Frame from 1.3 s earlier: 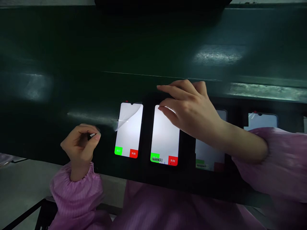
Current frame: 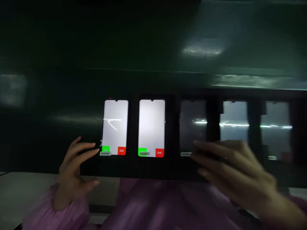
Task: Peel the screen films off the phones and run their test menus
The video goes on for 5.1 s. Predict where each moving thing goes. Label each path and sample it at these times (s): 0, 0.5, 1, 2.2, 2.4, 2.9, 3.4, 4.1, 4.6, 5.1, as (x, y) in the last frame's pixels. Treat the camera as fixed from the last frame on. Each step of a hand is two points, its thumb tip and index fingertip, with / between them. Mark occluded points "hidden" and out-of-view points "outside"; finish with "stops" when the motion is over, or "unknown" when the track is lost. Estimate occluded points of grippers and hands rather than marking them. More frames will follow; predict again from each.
left hand: (103, 169)/(100, 148) (135, 166)/(142, 161) (147, 166)/(149, 156) (152, 145)/(148, 133) (149, 146)/(145, 135) (152, 136)/(144, 122) (148, 128)/(138, 115) (115, 127)/(98, 114) (137, 154)/(120, 135) (152, 160)/(146, 141)
right hand: (199, 160)/(191, 153) (255, 180)/(240, 164) outside/(295, 163) outside/(292, 149) outside/(293, 132) (278, 136)/(254, 125) (225, 142)/(213, 125) unknown

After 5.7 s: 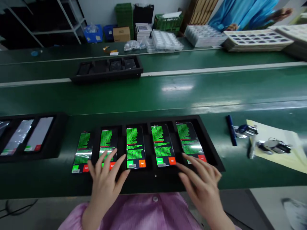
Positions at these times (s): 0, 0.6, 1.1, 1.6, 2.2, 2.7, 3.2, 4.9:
left hand: (124, 167)/(126, 156) (72, 180)/(73, 171) (88, 179)/(84, 167) (105, 178)/(103, 168) (105, 177)/(102, 164) (102, 171)/(99, 158) (104, 150)/(102, 143) (98, 172)/(95, 161)
right hand: (182, 169)/(177, 162) (138, 179)/(136, 167) (206, 166)/(201, 157) (207, 168)/(198, 160) (175, 175)/(172, 155) unknown

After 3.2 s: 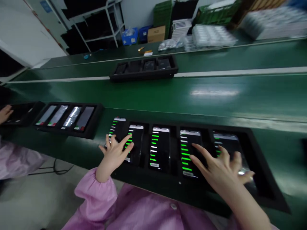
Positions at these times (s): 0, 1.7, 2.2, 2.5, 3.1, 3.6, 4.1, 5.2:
left hand: (130, 143)/(127, 136) (123, 160)/(121, 150) (124, 161)/(123, 151) (124, 159)/(122, 147) (127, 167)/(127, 156) (128, 166)/(129, 157) (127, 166)/(129, 156) (112, 148)/(111, 139)

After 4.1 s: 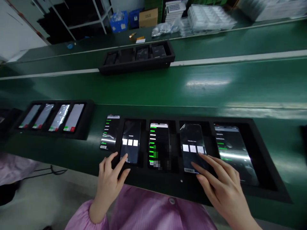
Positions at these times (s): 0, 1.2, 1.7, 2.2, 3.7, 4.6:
left hand: (124, 167)/(127, 156) (107, 149)/(106, 139) (96, 135)/(104, 129) (98, 142)/(102, 134) (102, 146)/(106, 139) (102, 145)/(106, 138)

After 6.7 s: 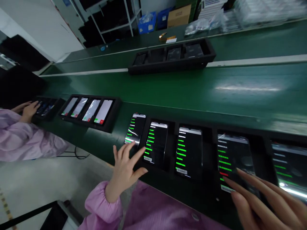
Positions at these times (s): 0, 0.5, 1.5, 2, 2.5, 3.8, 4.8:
left hand: (143, 164)/(142, 146) (126, 147)/(126, 137) (176, 180)/(177, 164) (148, 165)/(148, 152) (143, 162)/(142, 149) (181, 183)/(176, 163) (196, 198)/(189, 173)

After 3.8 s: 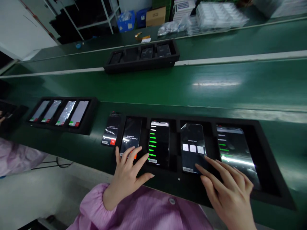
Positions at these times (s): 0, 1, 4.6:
black smartphone: (112, 129) (112, 129) (163, 144)
left hand: (151, 171)/(149, 154) (161, 181)/(158, 161) (167, 171)/(141, 130)
right hand: (204, 174)/(199, 166) (277, 200)/(255, 184) (194, 180)/(186, 148)

